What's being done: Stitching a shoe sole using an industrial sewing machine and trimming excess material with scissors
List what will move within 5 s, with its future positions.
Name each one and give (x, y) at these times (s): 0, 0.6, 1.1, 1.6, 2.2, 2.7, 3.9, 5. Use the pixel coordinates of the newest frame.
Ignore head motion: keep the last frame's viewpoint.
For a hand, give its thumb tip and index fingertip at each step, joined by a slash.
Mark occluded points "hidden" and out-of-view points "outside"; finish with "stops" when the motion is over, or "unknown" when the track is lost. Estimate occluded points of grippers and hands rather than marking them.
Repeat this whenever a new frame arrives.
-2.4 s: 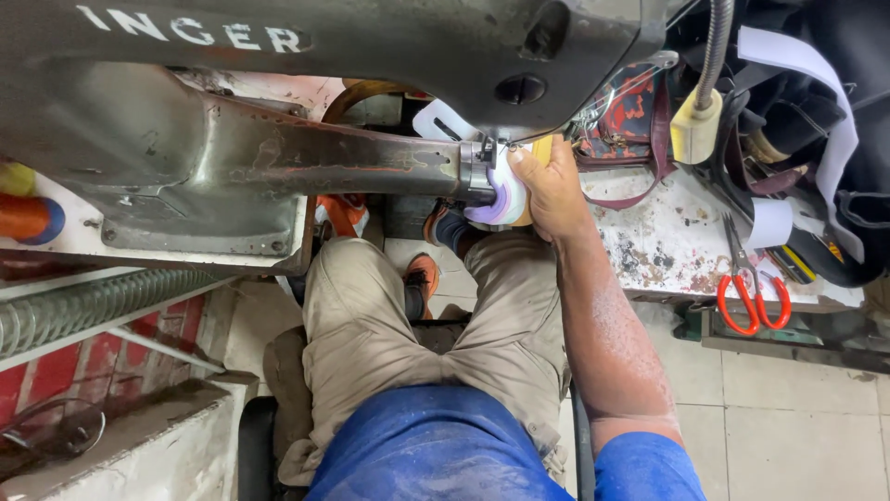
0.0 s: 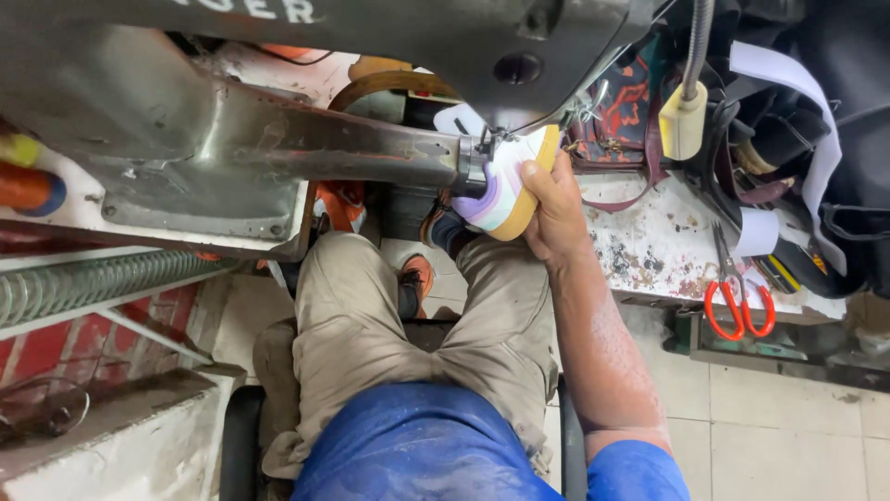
small white and purple sneaker: (509, 184) (525, 279) (475, 271) (470, 276) (459, 268) (469, 268) (429, 343) (451, 360)
orange-handled scissors: (733, 288) (733, 288) (714, 295) (567, 328) (474, 296) (472, 303) (475, 395) (479, 409)
right hand: (525, 162)/(532, 146) (520, 309)/(557, 263) (726, 316)/(723, 293) (543, 360)/(576, 305) (458, 327)/(488, 281) (455, 334)/(489, 284) (458, 428)/(484, 387) (475, 413)/(499, 405)

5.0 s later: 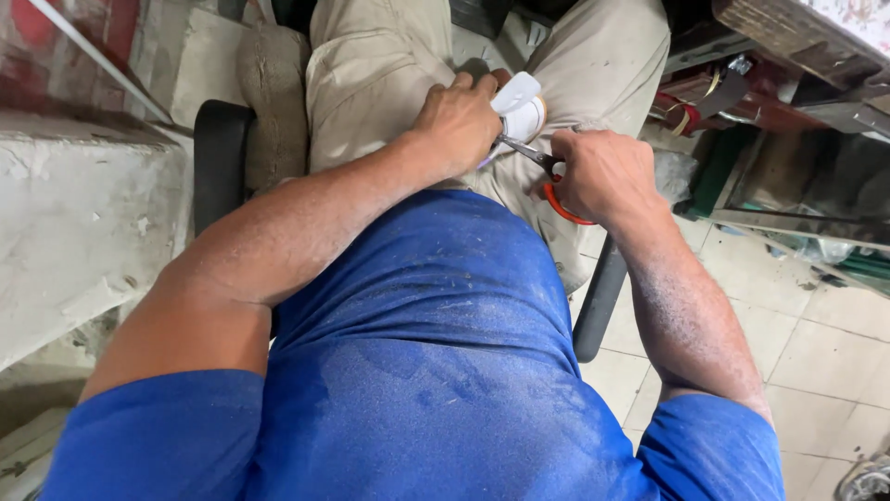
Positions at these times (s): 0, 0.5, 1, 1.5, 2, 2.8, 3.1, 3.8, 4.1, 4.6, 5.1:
small white and purple sneaker: (508, 118) (501, 124) (500, 130) (490, 115) (490, 136) (488, 136) (485, 137) (479, 132) (479, 129) (494, 150) (482, 151)
orange-handled scissors: (551, 170) (549, 165) (522, 165) (587, 143) (577, 166) (540, 174) (526, 169) (551, 174) (540, 203) (554, 217) (554, 217)
left hand: (477, 140)/(481, 133) (475, 134)/(469, 131) (475, 153)/(479, 158) (471, 139)/(479, 122) (480, 131)/(507, 113) (501, 98)/(500, 108) (501, 99)/(501, 109) (476, 61)/(474, 57) (453, 121)/(466, 98) (457, 153)/(482, 129) (464, 115)/(480, 97)
right hand: (537, 181)/(571, 175) (534, 192)/(564, 150) (543, 148)/(547, 151) (567, 171)/(604, 134) (550, 187)/(581, 160) (530, 192)/(549, 166) (517, 186)/(537, 168) (523, 185)/(553, 169) (541, 221)/(547, 194) (540, 157)/(544, 136) (569, 103)/(588, 109)

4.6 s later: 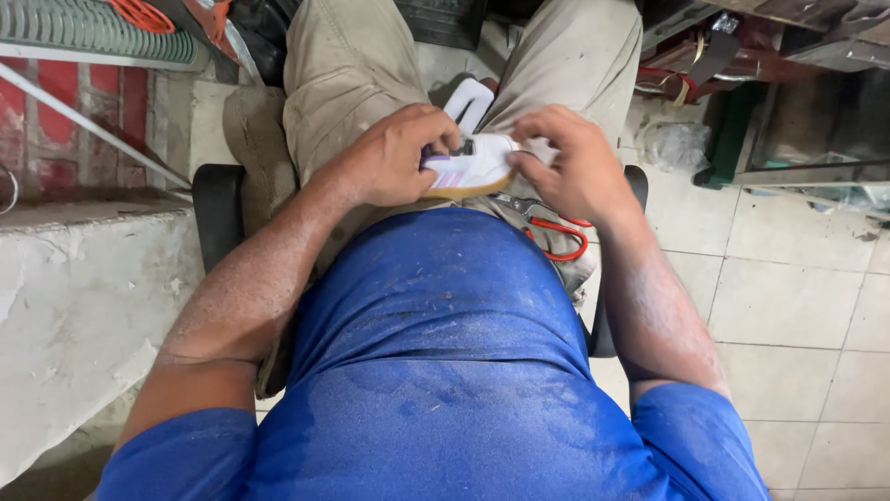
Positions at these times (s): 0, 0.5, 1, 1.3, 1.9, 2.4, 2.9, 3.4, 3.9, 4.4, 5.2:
small white and purple sneaker: (467, 164) (458, 167) (457, 164) (450, 170) (454, 166) (453, 165) (464, 118) (444, 115) stops
orange-handled scissors: (542, 224) (542, 224) (542, 224) (542, 224) (542, 224) (542, 224) (527, 213) (546, 214) (545, 200) (509, 182) (510, 175)
left hand: (433, 174)/(452, 146) (434, 136)/(446, 116) (437, 130)/(441, 93) (439, 120)/(440, 100) (432, 131)/(424, 109) (436, 139)/(441, 108) (432, 107)/(443, 111) (434, 132)/(438, 135) (448, 145)/(445, 130) (440, 149)/(434, 134) (438, 155)/(431, 139)
right hand: (514, 163)/(513, 143) (537, 105)/(555, 107) (560, 114)/(603, 69) (466, 125)/(488, 75) (481, 114)/(483, 103) (478, 105)/(489, 84) (510, 167)/(512, 154) (544, 238)/(554, 221) (544, 224)/(549, 178) (519, 206)/(521, 174) (511, 194)/(516, 169)

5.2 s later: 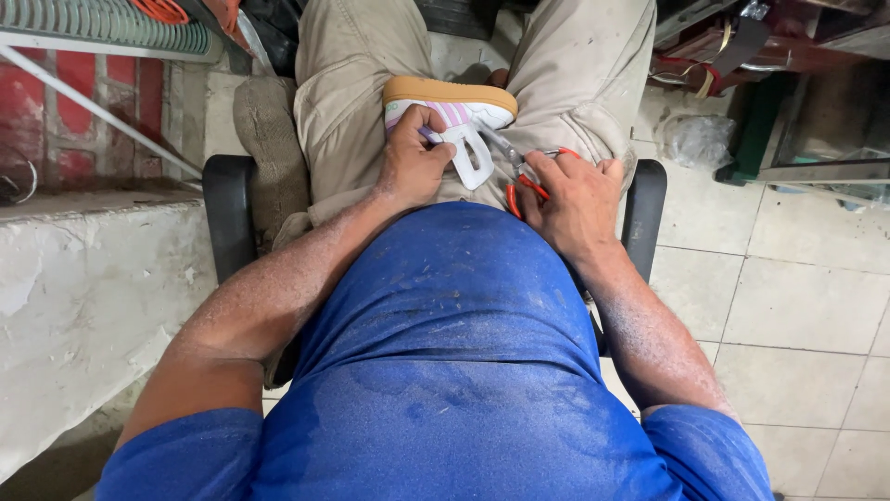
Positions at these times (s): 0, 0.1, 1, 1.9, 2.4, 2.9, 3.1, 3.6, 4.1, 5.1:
small white and purple sneaker: (449, 109) (450, 108) (444, 99) (454, 48) (443, 37) (446, 47) (460, 54) (434, 38) (449, 30) (506, 161)
orange-handled scissors: (521, 168) (522, 162) (547, 199) (634, 211) (554, 164) (533, 179) (536, 196) (548, 198) (588, 128) (588, 108)
left hand: (448, 147)/(441, 130) (448, 146)/(441, 130) (463, 140)/(433, 94) (485, 96)/(433, 40) (493, 113)/(440, 45) (488, 114)/(445, 46) (503, 118)/(455, 52) (486, 107)/(438, 35) (490, 112)/(443, 42) (457, 166)/(488, 137)
right hand: (522, 188)/(527, 162) (525, 177)/(533, 155) (555, 217)/(561, 197) (561, 192)/(617, 183) (526, 133)/(553, 144) (520, 144)/(536, 165) (524, 162)/(539, 182) (521, 149)/(544, 163) (519, 121)/(572, 101) (543, 117)/(573, 105)

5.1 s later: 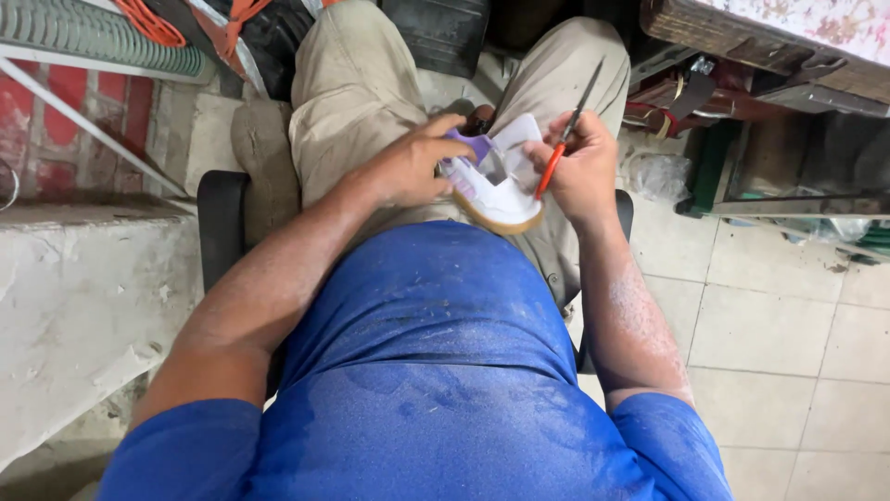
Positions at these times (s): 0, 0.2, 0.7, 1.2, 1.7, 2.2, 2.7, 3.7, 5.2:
small white and purple sneaker: (489, 184) (481, 169) (450, 188) (450, 185) (439, 183) (446, 185) (444, 186) (448, 192) (499, 180)
orange-handled scissors: (567, 134) (589, 154) (528, 203) (533, 198) stops
left hand: (444, 188)/(473, 162) (446, 177)/(449, 156) (428, 182)/(422, 174) (429, 178)/(445, 141) (426, 175)/(444, 128) (430, 165)/(457, 137) (438, 155)/(451, 155) (437, 175)/(446, 158) (470, 190)/(456, 146)
right hand: (524, 146)/(551, 136) (571, 167)/(596, 140) (533, 223)/(545, 201) (492, 144)/(500, 118) (465, 170)/(453, 173) (467, 169)/(460, 171) (477, 185)/(450, 180) (454, 185)/(453, 165) (505, 185)/(558, 127)

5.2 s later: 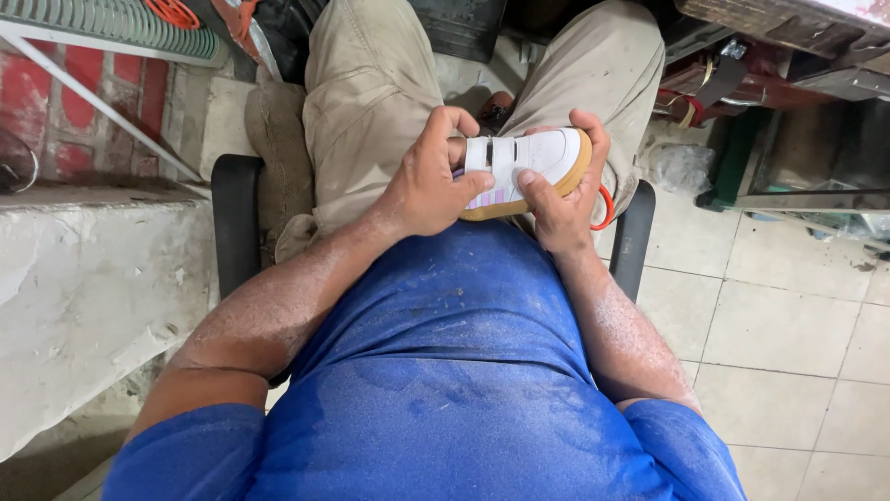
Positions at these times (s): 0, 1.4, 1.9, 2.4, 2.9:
small white and purple sneaker: (517, 170) (516, 171) (515, 172) (510, 169) (490, 162)
left hand: (487, 179)/(474, 133) (462, 136)/(475, 102) (440, 146)/(470, 92) (437, 155)/(475, 97) (468, 164)/(469, 109)
right hand: (524, 175)/(581, 115) (516, 202)/(570, 132) (512, 210)/(565, 138) (514, 202)/(556, 127) (503, 162)/(526, 116)

